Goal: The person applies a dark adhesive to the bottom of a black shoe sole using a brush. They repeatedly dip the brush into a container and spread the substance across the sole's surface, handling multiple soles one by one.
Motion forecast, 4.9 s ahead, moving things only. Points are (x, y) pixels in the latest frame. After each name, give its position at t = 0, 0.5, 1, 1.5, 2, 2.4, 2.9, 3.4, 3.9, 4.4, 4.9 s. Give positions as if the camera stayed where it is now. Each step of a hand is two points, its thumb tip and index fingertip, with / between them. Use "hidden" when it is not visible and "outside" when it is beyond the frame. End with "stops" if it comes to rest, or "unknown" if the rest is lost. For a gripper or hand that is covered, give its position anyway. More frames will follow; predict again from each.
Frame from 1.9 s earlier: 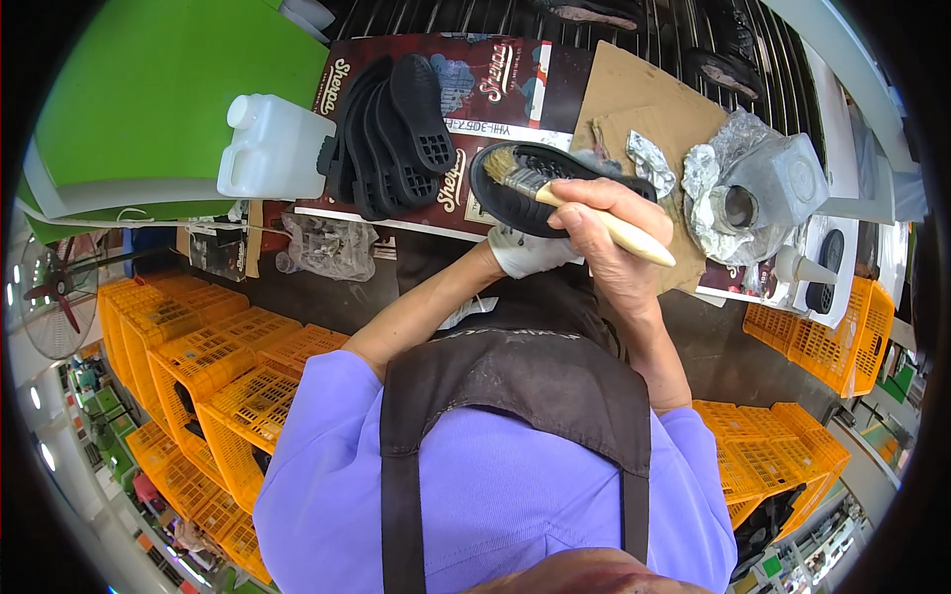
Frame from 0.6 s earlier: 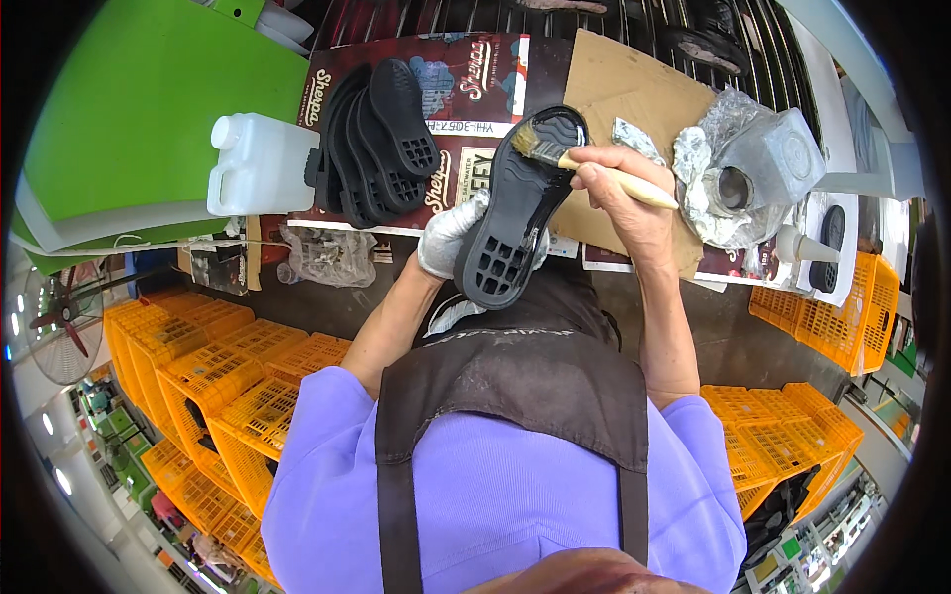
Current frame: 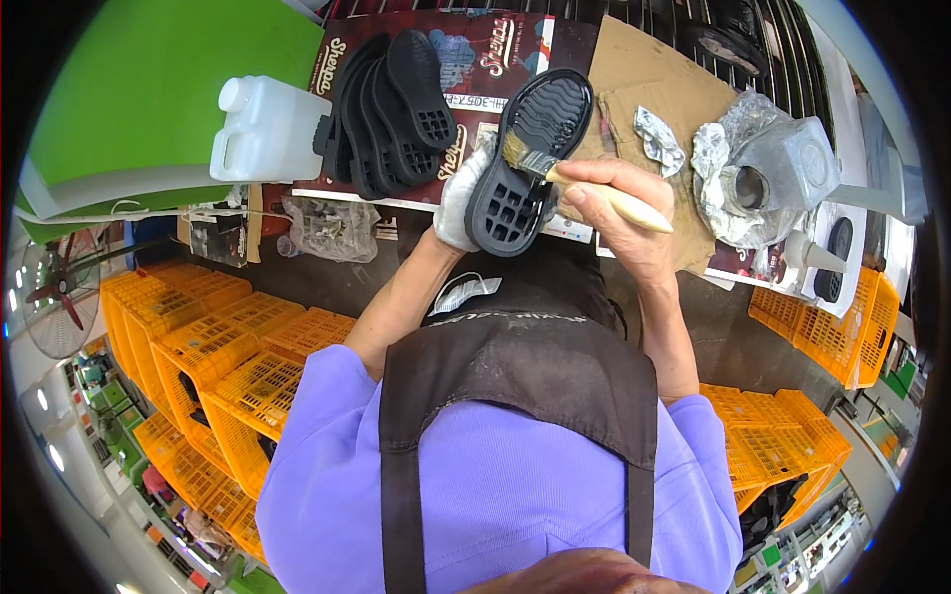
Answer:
wooden-handled glue brush: (582, 187) (568, 204) (565, 220) (554, 223) (556, 208) (562, 204) (678, 162) (632, 180) (554, 190) (571, 142) (622, 128)
black shoe sole: (529, 160) (515, 149) (531, 175) (532, 217) (534, 229) (536, 233) (523, 139) (489, 137) (523, 151) (545, 192) (509, 160)
left hand: (481, 139)/(538, 142) (468, 122)/(530, 115) (520, 154)/(552, 144) (521, 208)/(548, 205) (528, 205)/(539, 211) (523, 194)/(540, 204) (506, 120)/(545, 125) (570, 168)/(547, 89) (579, 204)/(584, 154) (552, 271)/(584, 211) (468, 131)/(529, 138)
right hand: (569, 192)/(564, 169) (552, 217)/(553, 191) (557, 238)/(553, 209) (555, 254)/(543, 222) (568, 240)/(545, 216) (576, 231)/(553, 217) (701, 183)/(677, 162) (614, 172)/(626, 158) (526, 184)/(534, 171) (558, 157)/(549, 146) (606, 144)/(598, 122)

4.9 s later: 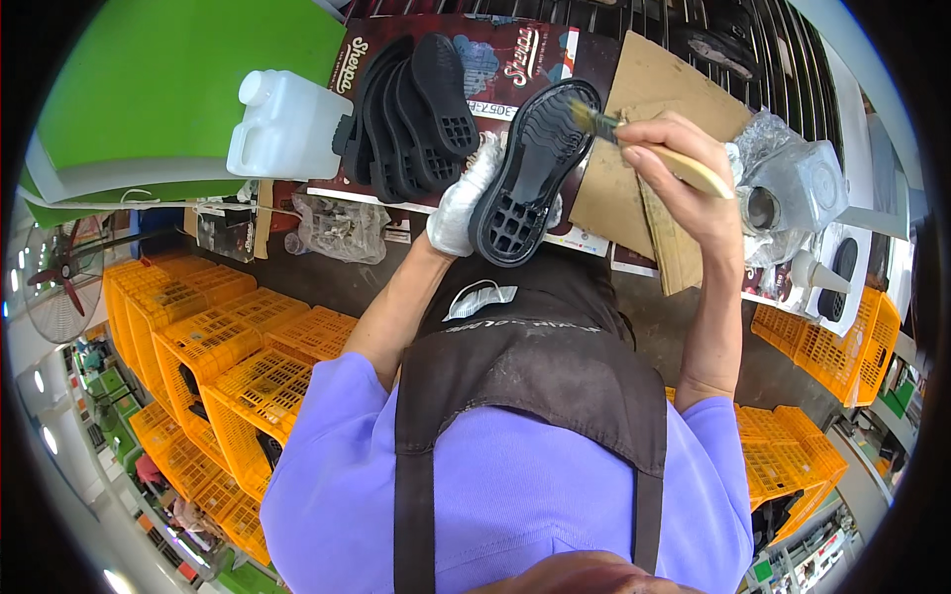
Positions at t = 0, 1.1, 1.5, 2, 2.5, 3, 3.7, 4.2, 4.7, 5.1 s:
wooden-handled glue brush: (648, 148) (615, 158) (600, 160) (589, 200) (591, 202) (800, 231) (752, 229) (718, 221) (780, 235) (795, 237)
black shoe sole: (533, 172) (535, 180) (526, 168) (527, 162) (528, 149) (680, 131) hidden hidden hidden hidden
black shoe sole: (444, 95) (444, 95) (444, 95) (444, 95) (444, 95) (444, 95) (444, 95) (444, 95) (461, 86) (424, 54)
left hand: (494, 141)/(553, 151) (503, 160)/(547, 163) (487, 144)/(545, 149) (484, 136)/(546, 132) (490, 141)/(541, 137) (622, 92)/(697, 144) (696, 13)/outside (485, 135)/(434, 86) (447, 101)/(432, 72) (375, 81)/(404, 58)
right hand: (631, 163)/(625, 140) (606, 151)/(597, 152) (587, 161)/(583, 140) (581, 202)/(568, 200) (579, 213)/(573, 200) (811, 239)/(806, 220) (754, 234)/(754, 218) (721, 225)/(721, 209) (776, 223)/(778, 224) (793, 219)/(790, 221)

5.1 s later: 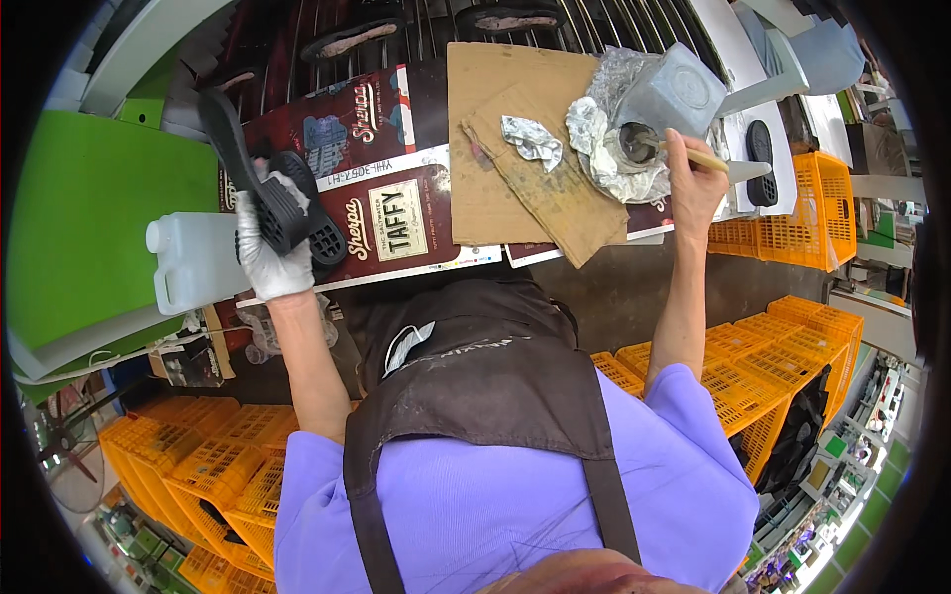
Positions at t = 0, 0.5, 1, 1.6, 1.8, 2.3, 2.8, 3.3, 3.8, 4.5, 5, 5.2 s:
wooden-handled glue brush: (681, 150) (673, 168) (693, 176) (538, 193) (475, 208) (553, 162) (496, 198) (449, 217) (479, 166) (476, 180) (458, 217) (457, 225)
black shoe sole: (253, 171) (386, 158) (361, 158) (419, 166) (428, 177) (415, 183) (422, 183) (457, 184) (454, 225) (415, 211) (387, 195) (379, 198)
left hand: (240, 199)/(256, 168) (344, 172)/(400, 145) (436, 170)/(400, 111) (500, 184)/(448, 116) (476, 184)/(449, 127) (499, 190)/(464, 132) (492, 196)/(444, 135) (495, 232)/(487, 204) (484, 291)/(497, 255) (379, 203)/(436, 194) (362, 180)/(408, 163) (358, 174)/(404, 155)
right hand: (670, 135)/(669, 138) (666, 165)/(666, 161) (689, 179)/(686, 170) (529, 196)/(528, 171) (459, 226)/(461, 196) (548, 156)/(543, 138) (483, 195)/(480, 175) (431, 215)/(423, 197) (465, 167)/(453, 154) (460, 183)/(449, 174) (445, 223)/(434, 209) (445, 233)/(434, 218)

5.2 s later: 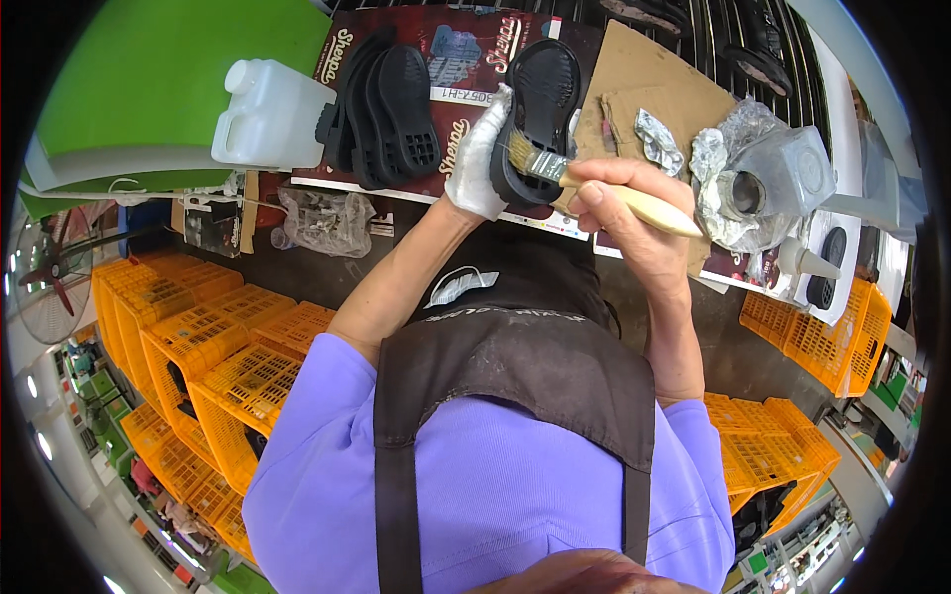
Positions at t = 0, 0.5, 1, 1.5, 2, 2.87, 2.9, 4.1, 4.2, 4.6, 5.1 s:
wooden-handled glue brush: (597, 187) (599, 198) (596, 189) (627, 199) (705, 161) (570, 184) (570, 181) (563, 180) (555, 223) (612, 128) (602, 124)
black shoe sole: (536, 123) (559, 167) (561, 198) (551, 202) (503, 115) (550, 158) (549, 158) (520, 138) (515, 137) (523, 160) (522, 149)
left hand: (498, 95)/(551, 98) (539, 127)/(581, 132) (567, 163)/(584, 190) (538, 158)/(567, 180) (562, 169)/(571, 130) (595, 215)/(579, 212) (597, 214)/(577, 212) (461, 113)/(535, 120) (457, 111)/(529, 116) (469, 125)/(541, 146) (483, 131)/(541, 144)
right hand: (584, 189)/(574, 169) (593, 205)/(579, 186) (603, 218)/(583, 185) (634, 230)/(617, 208) (714, 170)/(698, 145) (546, 174)/(542, 165) (545, 172)/(541, 163) (561, 200)/(547, 174) (544, 240)/(532, 219) (606, 133)/(600, 116) (597, 114)/(583, 118)

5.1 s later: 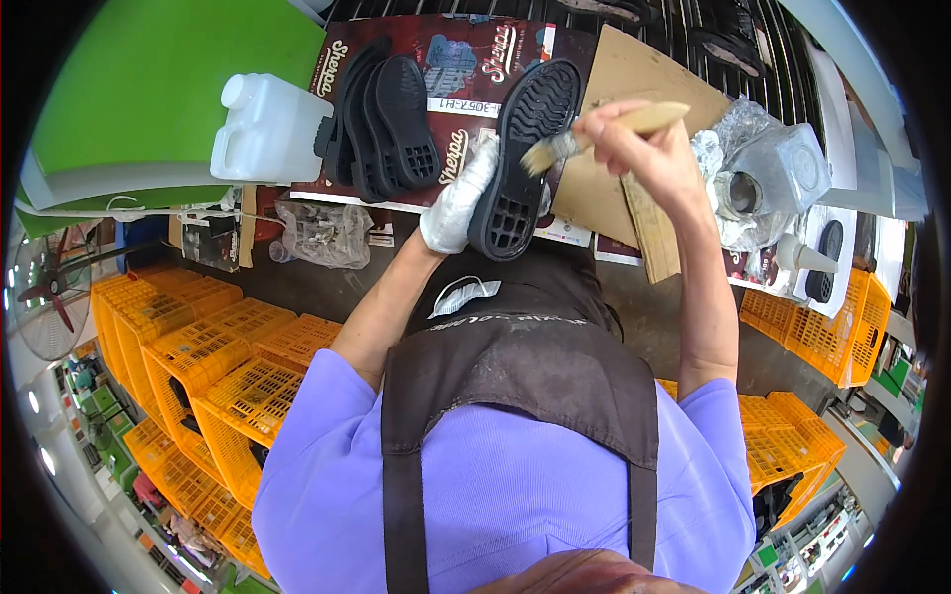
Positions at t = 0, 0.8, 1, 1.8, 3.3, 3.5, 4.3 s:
wooden-handled glue brush: (602, 134) (580, 154) (611, 122) (589, 180) (783, 255) (758, 249) (695, 238)
black shoe sole: (523, 160) (519, 164) (520, 169) (498, 126) hidden hidden hidden
left hand: (483, 143)/(541, 153) (460, 129)/(538, 155) (474, 134)/(540, 152) (469, 126)/(514, 122) unknown
right hand: (596, 123)/(582, 127) (581, 170)/(567, 157) (606, 130)/(596, 114) (570, 179)/(568, 178) (798, 264)/(785, 251) (767, 244)/(753, 239) (696, 235)/(682, 226)

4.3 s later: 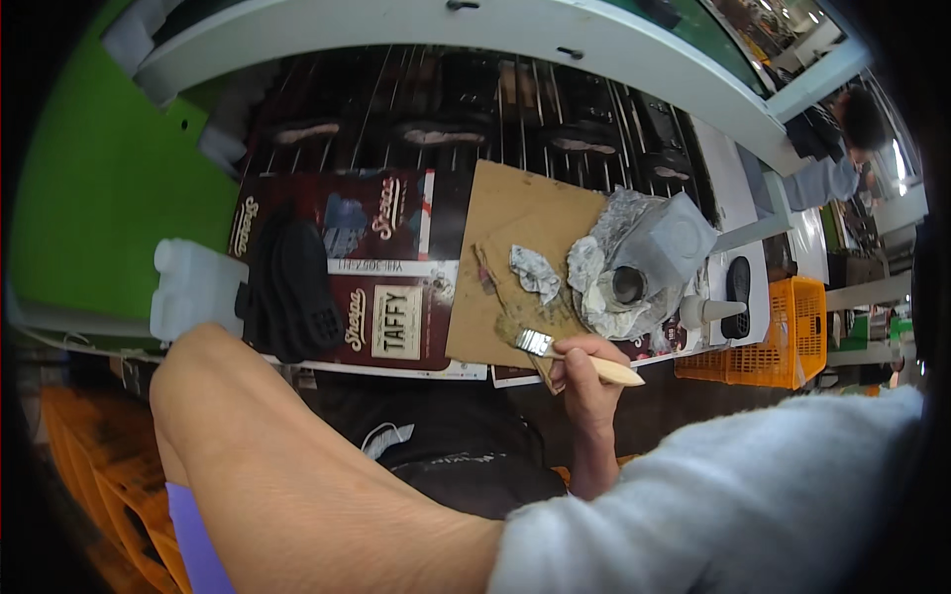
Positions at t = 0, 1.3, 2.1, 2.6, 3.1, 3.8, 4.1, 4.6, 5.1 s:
wooden-handled glue brush: (572, 355) (612, 305) (650, 297) (664, 301) (655, 308) (666, 313) (639, 321) (498, 348) (577, 304)
black shoe sole: (306, 285) (306, 285) (311, 278) (293, 275) (384, 272) (432, 261) (452, 275) (470, 297) (455, 305)
left hand: (671, 543)/(722, 481) (499, 370)/(497, 321) (325, 304)/(296, 300) (276, 302)/(302, 268) (358, 304)/(403, 258) (451, 250)/(472, 232) (521, 293)/(504, 241) (515, 332)/(510, 286) (511, 326)/(505, 278)
right hand: (571, 352)/(558, 347) (620, 303)/(610, 293) (643, 289)/(642, 293) (660, 285)/(654, 292) (646, 308)/(647, 301) (671, 306)/(665, 302) (658, 318)/(640, 308) (478, 357)/(484, 339) (578, 296)/(571, 284)

